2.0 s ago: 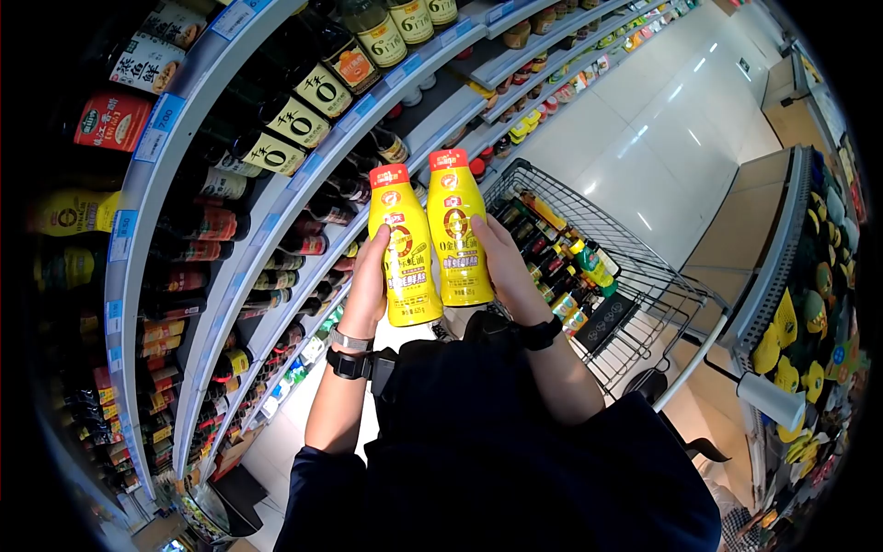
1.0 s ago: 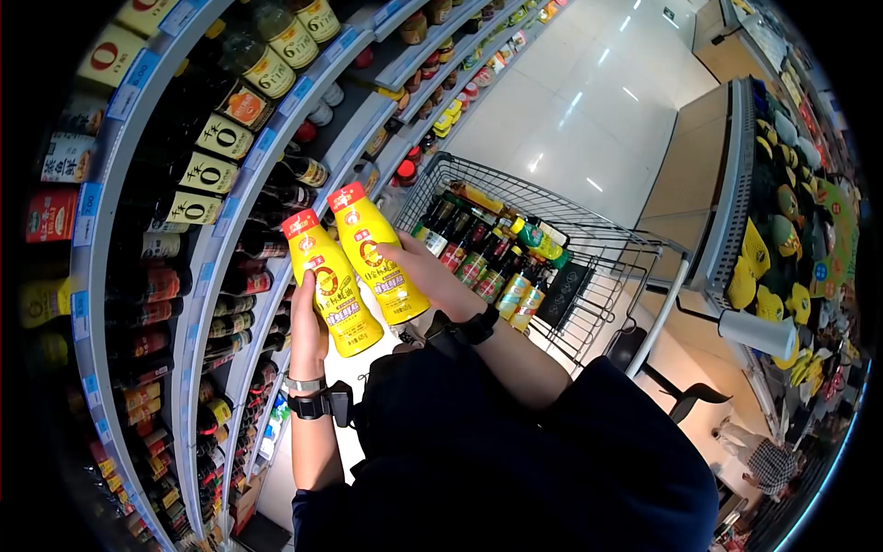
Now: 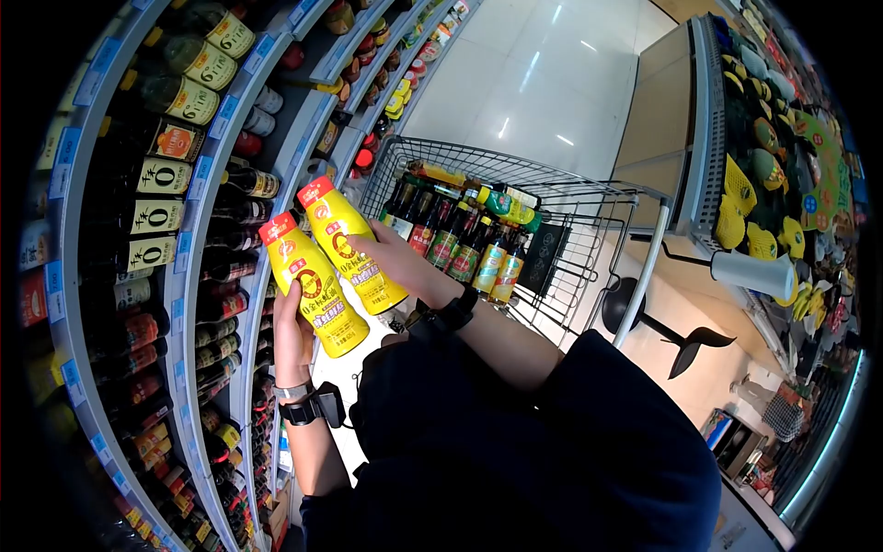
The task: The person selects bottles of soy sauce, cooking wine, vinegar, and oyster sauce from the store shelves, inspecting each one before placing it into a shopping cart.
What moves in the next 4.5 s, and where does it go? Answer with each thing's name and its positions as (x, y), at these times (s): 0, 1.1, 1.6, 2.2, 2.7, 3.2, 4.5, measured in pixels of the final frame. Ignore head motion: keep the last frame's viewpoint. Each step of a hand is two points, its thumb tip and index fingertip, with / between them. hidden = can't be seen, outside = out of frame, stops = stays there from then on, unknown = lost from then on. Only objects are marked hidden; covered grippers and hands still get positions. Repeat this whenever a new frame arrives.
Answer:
yellow oyster sauce bottle with red cap: (352, 247) (356, 250) (385, 223) (427, 176) (428, 168) (438, 182) (440, 173)
yellow oyster sauce bottle with red cap: (313, 286) (309, 311) (302, 308) (286, 321) (279, 342) (267, 340) (314, 256)
left hand: (292, 278)/(303, 267) (284, 310)/(291, 295) (261, 305)/(283, 291) (243, 315)/(263, 301) (229, 342)/(253, 324) (220, 340)/(244, 321) (271, 257)/(290, 240)
right hand: (348, 235)/(349, 236) (366, 226)/(353, 233) (394, 208)/(380, 215) (433, 175)/(432, 183) (448, 178)/(453, 167) (458, 190)/(459, 177) (324, 274)/(318, 252)

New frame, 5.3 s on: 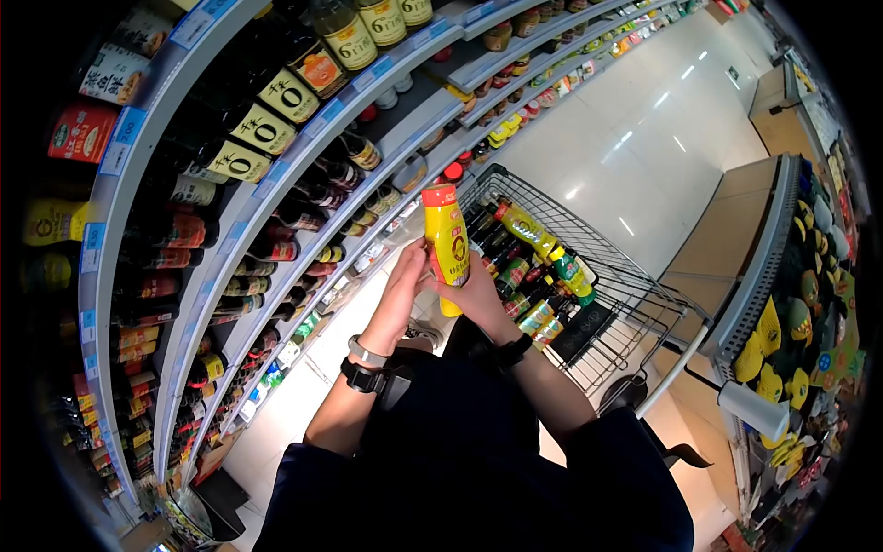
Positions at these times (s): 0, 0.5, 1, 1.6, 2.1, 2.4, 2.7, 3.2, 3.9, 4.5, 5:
yellow oyster sauce bottle with red cap: (447, 248) (531, 225) (516, 219) (521, 227) stops
wire shopping cart: (573, 287) (573, 287) (573, 287) (573, 287) (573, 287) (573, 287) (573, 287) (552, 294) (564, 277) (578, 238) (592, 207)
left hand: (416, 247)/(430, 238) (388, 264)/(412, 264) (341, 282)/(354, 277) (364, 287)/(374, 283) (345, 314)/(355, 308) (312, 340)/(320, 328) (284, 407)/(273, 385) outside (310, 542)/(297, 524) (443, 411)/(450, 388) (432, 370)/(411, 360)
right hand: (435, 281)/(455, 249) (534, 250)/(549, 241) (535, 232)/(542, 219) (500, 273)/(515, 283) (481, 292)/(496, 294) (484, 297)/(494, 304) (498, 301)/(505, 312) (511, 362)/(521, 365) (529, 352)/(537, 358) (561, 314)/(559, 311) (581, 299)/(586, 298)

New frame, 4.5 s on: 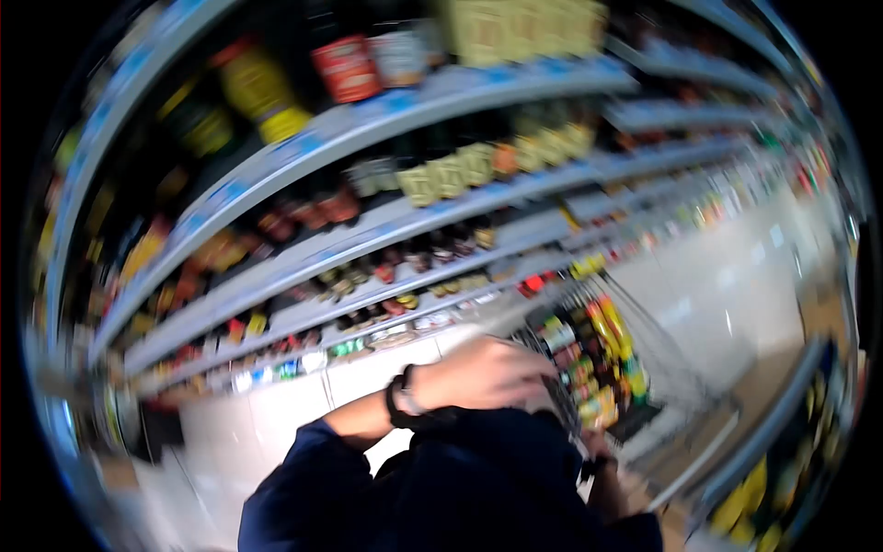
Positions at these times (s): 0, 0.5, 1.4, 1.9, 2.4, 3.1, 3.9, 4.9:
dark soy sauce bottle with green cap: (417, 181) (417, 181) (417, 181) (414, 174) (405, 183) (569, 243) (647, 365) (625, 411)
wire shopping cart: (614, 373) (635, 350) (631, 358) (636, 372) stops
left hand: (536, 382)/(545, 370) (526, 367)/(513, 359) (375, 197)/(363, 178) (416, 167)/(393, 152) (416, 193)/(398, 168) (580, 215)/(584, 226) (656, 315)/(651, 316) (547, 287)/(546, 295)
right hand: (579, 425)/(577, 424) (601, 415)/(606, 416) (539, 324)/(545, 314) (512, 308)/(516, 296) (528, 290)/(532, 277) (572, 270)/(573, 264) (644, 361)/(651, 366) (618, 407)/(623, 417)

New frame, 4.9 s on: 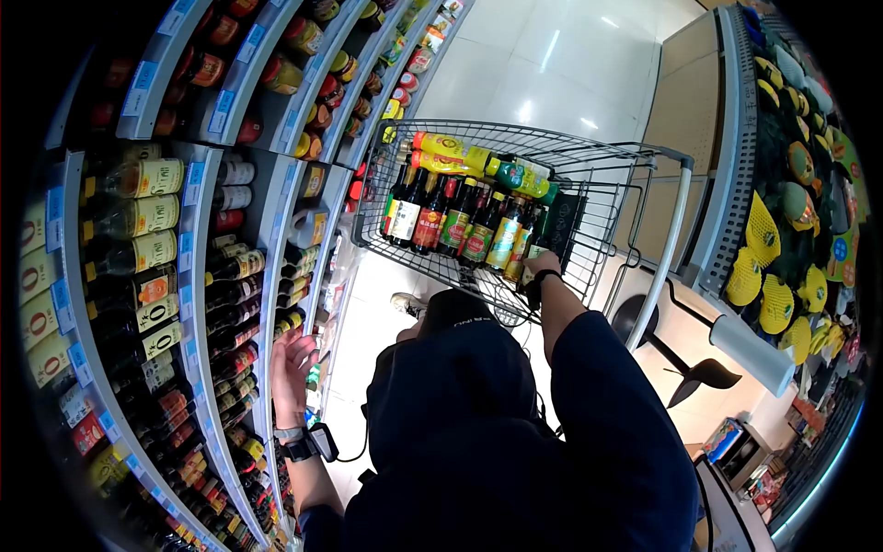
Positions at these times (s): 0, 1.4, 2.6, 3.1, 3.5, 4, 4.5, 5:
dark soy sauce bottle with green cap: (152, 344) (155, 344) (226, 313) (318, 258) (393, 241) (519, 238) (520, 244) (520, 246)
left hand: (277, 340)/(294, 327) (140, 348)/(124, 346) (176, 316)/(180, 289) (262, 237)/(280, 214) (367, 233)/(359, 196) (279, 300)/(286, 278) (272, 370)/(279, 352) (283, 374)/(296, 356)
right hand: (521, 257)/(539, 257) (374, 236)/(382, 225) (232, 364)/(235, 326) (313, 308)/(331, 270) (383, 273)/(413, 233) (502, 238)/(525, 234) (501, 248)/(522, 253) (504, 250)/(523, 253)

